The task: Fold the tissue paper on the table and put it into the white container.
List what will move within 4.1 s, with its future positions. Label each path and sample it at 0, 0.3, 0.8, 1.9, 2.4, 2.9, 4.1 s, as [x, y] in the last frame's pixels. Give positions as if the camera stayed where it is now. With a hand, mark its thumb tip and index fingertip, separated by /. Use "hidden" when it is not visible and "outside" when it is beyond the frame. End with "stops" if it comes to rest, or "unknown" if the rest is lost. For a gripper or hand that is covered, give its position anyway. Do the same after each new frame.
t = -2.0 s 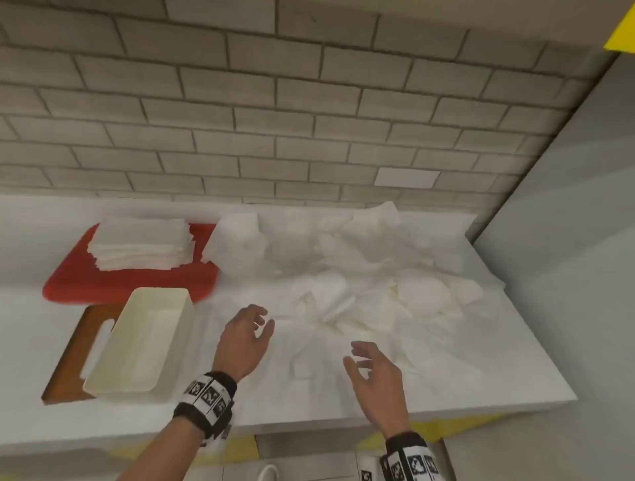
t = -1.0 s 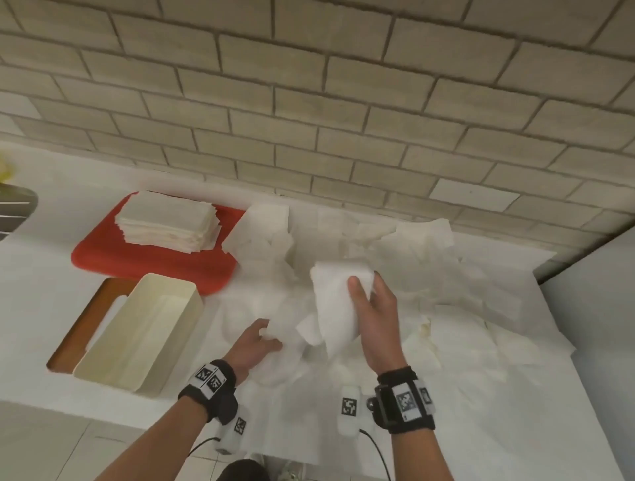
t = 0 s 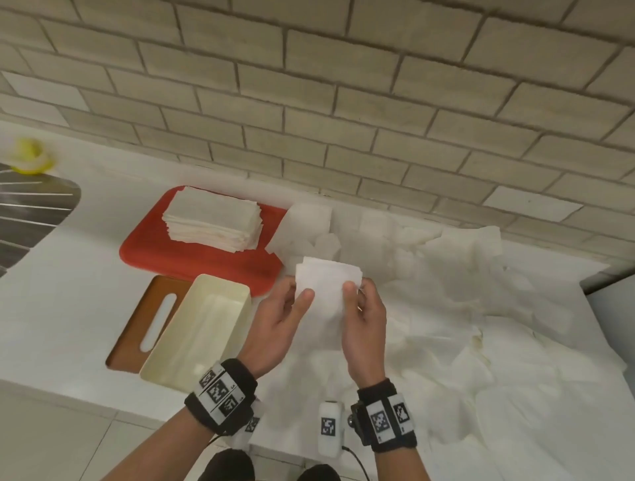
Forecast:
white tissue sheet: [325, 303] [220, 299] [204, 317] [208, 320] [163, 331] [197, 327] [245, 309]
left hand: [309, 289]/[313, 289] [212, 264]/[205, 252] [183, 329]/[191, 309] [181, 326]/[188, 317] [182, 279]/[203, 301] [197, 291]/[208, 275] [231, 331]/[242, 268]
right hand: [347, 280]/[342, 285] [228, 327]/[236, 305] [195, 347]/[199, 334] [188, 351]/[192, 341] [173, 329]/[168, 322] [201, 349]/[197, 338] [238, 297]/[250, 296]

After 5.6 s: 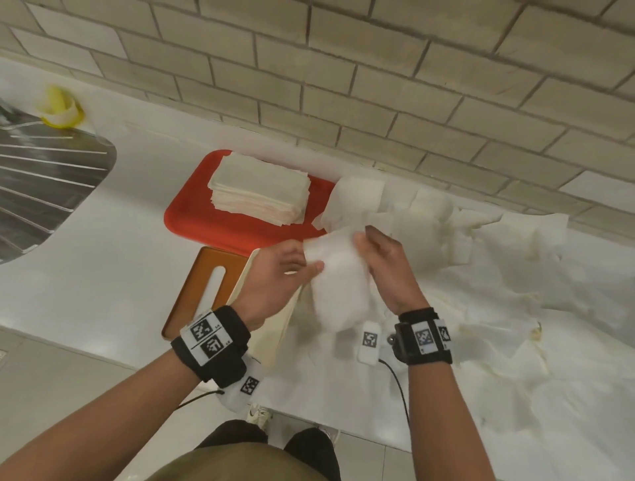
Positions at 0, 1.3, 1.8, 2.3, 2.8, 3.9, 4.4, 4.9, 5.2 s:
white tissue sheet: [338, 278] [253, 300] [265, 292] [259, 312] [259, 312] [259, 312] hidden hidden hidden
white tissue sheet: hidden hidden hidden [370, 286] [376, 334] [354, 330] [241, 285] [245, 287] [262, 291]
left hand: [324, 265]/[315, 253] [240, 318]/[239, 286] [262, 332]/[262, 319] [352, 347]/[330, 323] [345, 349]/[340, 345] [350, 323]/[341, 302] [204, 255]/[201, 275] [236, 274]/[240, 252] [238, 306]/[236, 273]
right hand: [358, 234]/[346, 241] [261, 288]/[253, 276] [343, 291]/[347, 280] [378, 282]/[390, 271] [369, 351]/[363, 351] [374, 331]/[359, 321] [271, 304]/[270, 292] [276, 279]/[291, 272] [266, 316]/[269, 298]

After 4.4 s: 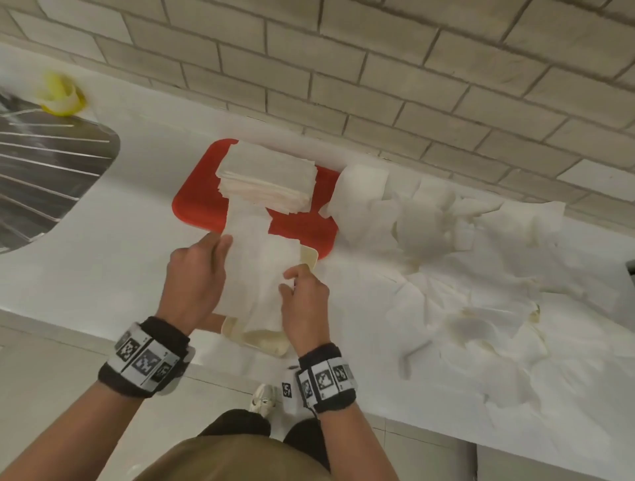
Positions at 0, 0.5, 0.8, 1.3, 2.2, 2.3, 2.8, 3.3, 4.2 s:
white tissue sheet: [256, 270] [262, 270] [275, 276] [283, 280] [279, 296] [279, 296] [279, 296] hidden hidden
white tissue sheet: hidden hidden hidden hidden [378, 299] [377, 296] [429, 284] [303, 274] [268, 324]
left hand: [224, 238]/[221, 257] [256, 256]/[259, 235] [254, 290]/[252, 257] [308, 294]/[311, 274] [367, 297]/[354, 282] [366, 293]/[353, 274] [416, 295]/[382, 253] [284, 286]/[266, 260] [358, 298]/[339, 284]
right hand: [286, 288]/[285, 276] [296, 260]/[309, 254] [281, 299]/[282, 282] [405, 329]/[369, 309] [420, 310]/[404, 296] [414, 305]/[409, 295] [422, 254]/[424, 258] [325, 244]/[326, 231] [376, 310]/[382, 309]

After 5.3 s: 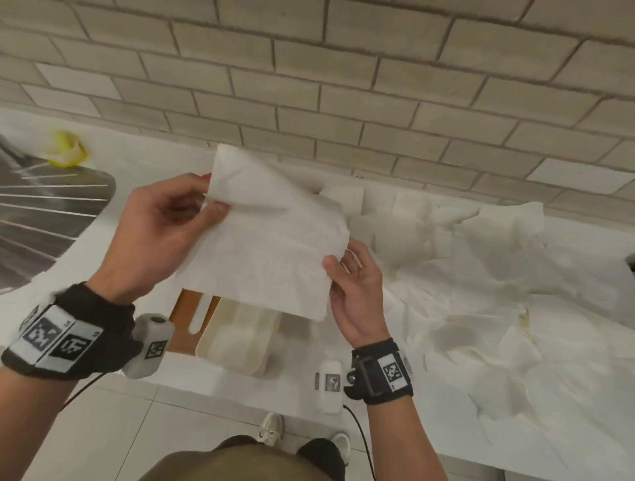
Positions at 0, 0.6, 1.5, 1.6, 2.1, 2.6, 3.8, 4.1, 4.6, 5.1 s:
white tissue sheet: [268, 238] [245, 301] [245, 306] [245, 306] [245, 306] [245, 306] hidden hidden hidden hidden
white tissue sheet: hidden hidden [339, 242] [340, 243] [371, 255] [349, 250] [243, 275] [244, 301] [243, 313] hidden
white tissue sheet: hidden hidden hidden hidden hidden hidden [303, 218] [303, 218] [309, 212] [248, 250]
left hand: [224, 208]/[229, 200] [188, 285]/[209, 285] [316, 281]/[311, 290] [337, 272]/[332, 279] [372, 249]/[366, 239] [333, 277]/[311, 255] [253, 248]/[245, 215] [245, 273]/[246, 236] [250, 278]/[249, 263] [258, 250]/[250, 233]
right hand: [325, 260]/[332, 242] [290, 292]/[291, 282] [347, 256]/[355, 237] [357, 253]/[350, 246] [404, 258]/[405, 248] [383, 221]/[392, 213] [256, 324]/[250, 318] [231, 344]/[242, 333] [289, 226]/[298, 220] [248, 291]/[249, 277]

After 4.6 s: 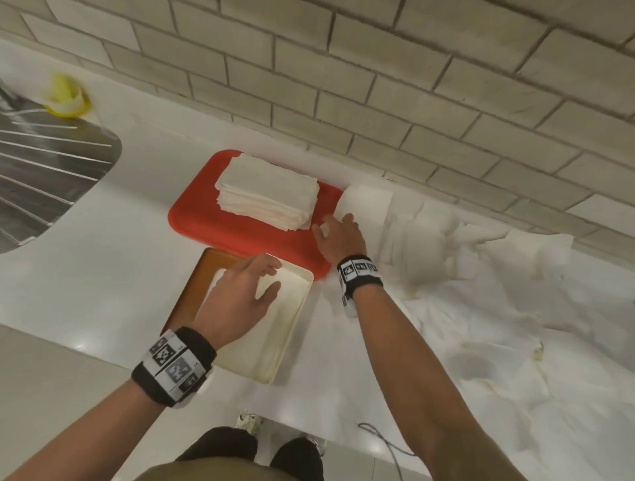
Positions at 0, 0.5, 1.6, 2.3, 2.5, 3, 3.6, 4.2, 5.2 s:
white tissue sheet: [342, 216] [285, 260] [265, 322] [277, 312] [265, 323] [238, 365] hidden hidden hidden
white tissue sheet: [372, 216] [372, 216] [376, 190] [330, 237] [317, 259] [279, 281] [264, 284] [266, 309] [276, 325]
left hand: [277, 285]/[277, 268] [288, 254]/[279, 233] [312, 257]/[289, 236] [255, 308]/[260, 282] [272, 283]/[265, 286] [255, 243]/[249, 246] [257, 241]/[249, 241] [240, 304]/[251, 279] [400, 313]/[394, 301]
right hand: [316, 226]/[324, 220] [279, 304]/[281, 288] [369, 203]/[376, 191] [345, 219]/[344, 219] [333, 246]/[339, 224] [325, 262]/[303, 261] [281, 319]/[279, 296] [252, 336]/[262, 327] [441, 296]/[446, 283]

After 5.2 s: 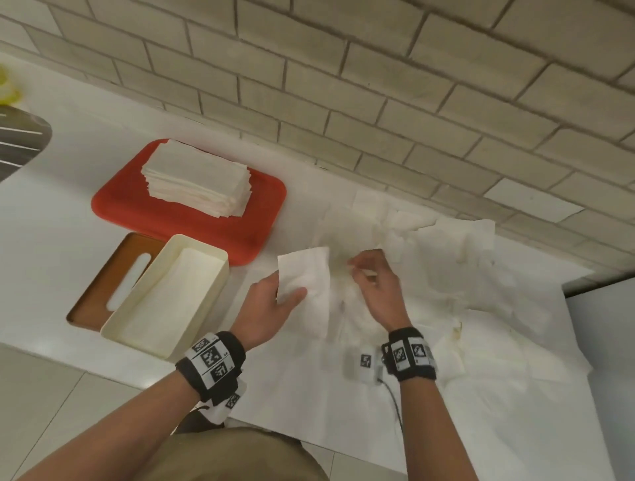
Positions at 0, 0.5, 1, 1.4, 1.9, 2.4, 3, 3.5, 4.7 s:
white tissue sheet: [306, 290] [291, 292] [251, 267] [183, 291] [155, 327] [155, 327] [155, 327] [155, 327] hidden
white tissue sheet: hidden [358, 287] [349, 264] [297, 271] [186, 268] [117, 260] [114, 280] [154, 293] [170, 291]
left hand: [303, 287]/[301, 277] [287, 287]/[274, 247] [248, 252]/[255, 239] [189, 301]/[195, 283] [168, 225]/[167, 223] [82, 246]/[74, 233] [101, 294]/[105, 228] [160, 291]/[182, 248] [165, 320]/[166, 301]
right hand: [350, 272]/[356, 261] [359, 295]/[351, 266] [364, 228]/[359, 223] [313, 253]/[305, 244] [191, 247]/[206, 241] [183, 272]/[196, 256] [146, 261]/[155, 237] [175, 256]/[174, 233] [205, 263]/[207, 252]

